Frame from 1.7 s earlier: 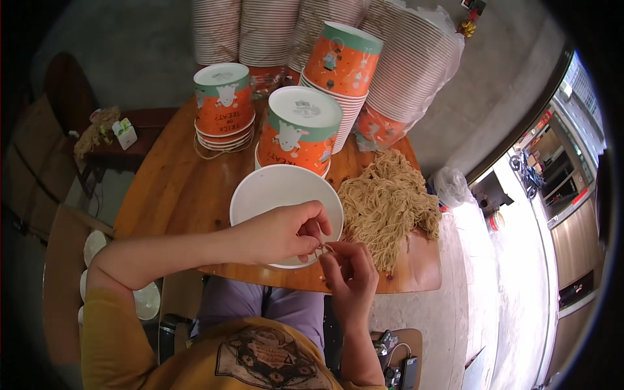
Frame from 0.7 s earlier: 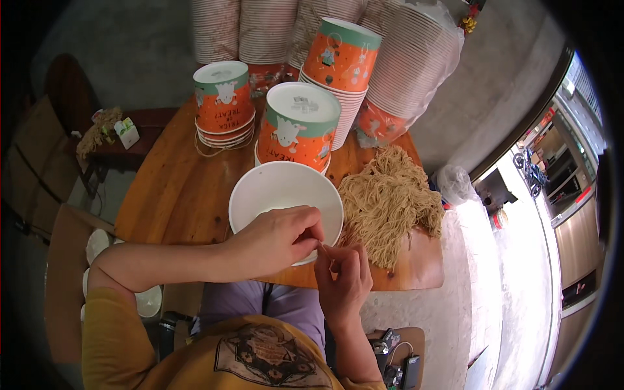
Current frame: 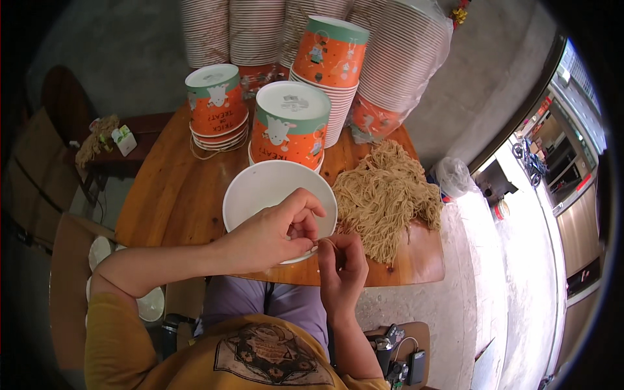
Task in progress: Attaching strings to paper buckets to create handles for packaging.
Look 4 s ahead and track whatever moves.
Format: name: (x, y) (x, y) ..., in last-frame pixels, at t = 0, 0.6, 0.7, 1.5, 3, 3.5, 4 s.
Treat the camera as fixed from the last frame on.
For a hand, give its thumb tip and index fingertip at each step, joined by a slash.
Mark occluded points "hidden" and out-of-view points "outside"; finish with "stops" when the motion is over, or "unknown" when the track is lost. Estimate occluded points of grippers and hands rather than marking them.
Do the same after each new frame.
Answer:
orange paper bucket with white inside: (278, 200) (278, 200) (278, 200) (278, 200) (283, 213) (287, 209) (285, 200)
piece of tan twine: (317, 243) (326, 243) (326, 243) (321, 246) (330, 256) (281, 235) (285, 210)
left hand: (309, 246)/(318, 219) (317, 245)/(321, 218) (316, 246)/(322, 218) (312, 247)/(319, 231) (285, 274)/(287, 251) (252, 241)/(256, 234) (263, 233)/(258, 230)
right hand: (320, 243)/(326, 246) (327, 246)/(337, 237) (327, 246)/(336, 237) (326, 250)/(332, 246) (344, 273)/(348, 268) (291, 218)/(299, 218) (301, 195)/(309, 198)

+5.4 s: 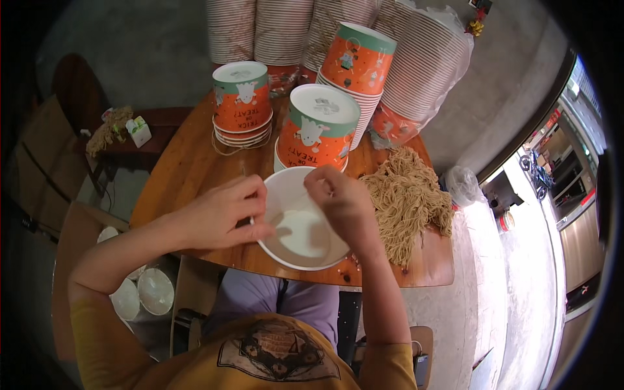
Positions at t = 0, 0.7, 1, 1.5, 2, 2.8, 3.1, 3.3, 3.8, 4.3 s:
orange paper bucket with white inside: (302, 218) (276, 197) (286, 202) stops
piece of tan twine: (320, 185) (320, 212) (319, 214) (329, 218) (332, 220) (324, 216) stops
left hand: (263, 230)/(254, 219) (304, 247)/(309, 198) (305, 270)/(312, 241) (288, 288)/(292, 270) (278, 285)/(281, 267) unknown
right hand: (316, 182)/(318, 184) (361, 196)/(352, 184) (369, 215)/(364, 200) (309, 287)/(316, 263) (285, 289)/(288, 284) (298, 257)/(309, 263) (302, 256)/(312, 262) (302, 257)/(313, 263) (303, 254)/(315, 262) (305, 249)/(316, 259)

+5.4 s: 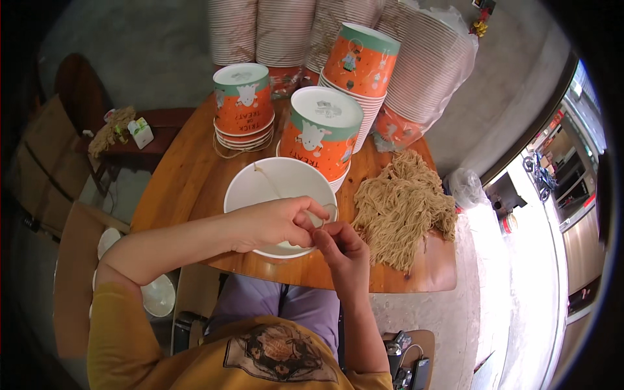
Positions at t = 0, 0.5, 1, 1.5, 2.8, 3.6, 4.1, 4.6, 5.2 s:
orange paper bucket with white inside: (281, 195) (283, 193) (287, 195) (292, 203) stops
piece of tan twine: (327, 207) (330, 217) (325, 203) (332, 215) (330, 237) (290, 196) (294, 201) stops
left hand: (313, 241)/(324, 225) (326, 227)/(329, 229) (333, 234)/(333, 240) (334, 228)/(335, 235) (327, 237)/(334, 228) (329, 241)/(329, 233) (327, 251)/(333, 235) stops
right hand: (319, 231)/(318, 235) (334, 242)/(337, 232) (346, 219)/(346, 212) (329, 246)/(336, 241) (335, 243)/(341, 244) (335, 245)/(343, 241) (335, 248)/(343, 246) stops

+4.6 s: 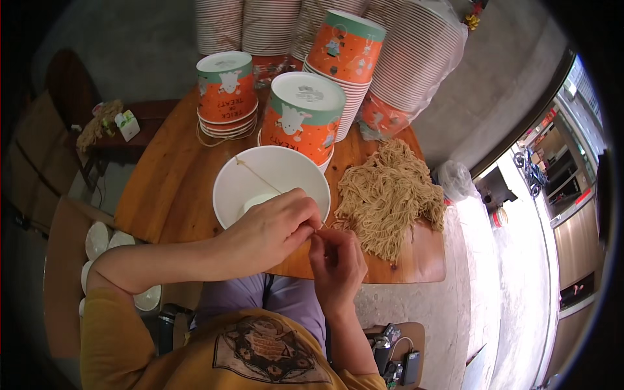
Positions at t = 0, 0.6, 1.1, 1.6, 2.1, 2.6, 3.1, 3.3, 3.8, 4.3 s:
piece of tan twine: (275, 188) (274, 189) (267, 184) (322, 223) (321, 228) (325, 226) (326, 222) stops
left hand: (309, 232)/(309, 224) (308, 233)/(310, 222) (317, 232)/(323, 210) (319, 231)/(324, 202) (314, 232)/(323, 204) (314, 234)/(325, 208) stops
right hand: (313, 238)/(322, 234) (312, 238)/(322, 236) (323, 232)/(326, 231) (326, 240)/(331, 230) (324, 239)/(326, 237) (318, 242)/(328, 239) (325, 235)/(327, 235) (326, 233)/(327, 232) (328, 241)/(334, 235) (323, 249)/(330, 245)

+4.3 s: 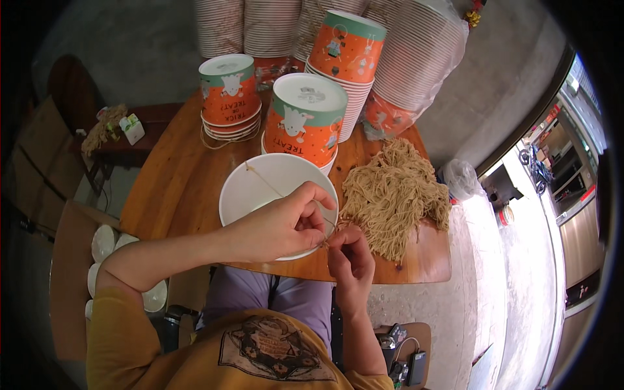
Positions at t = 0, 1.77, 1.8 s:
left hand: (318, 240)/(329, 209) (311, 239)/(310, 236) (311, 239)/(310, 236)

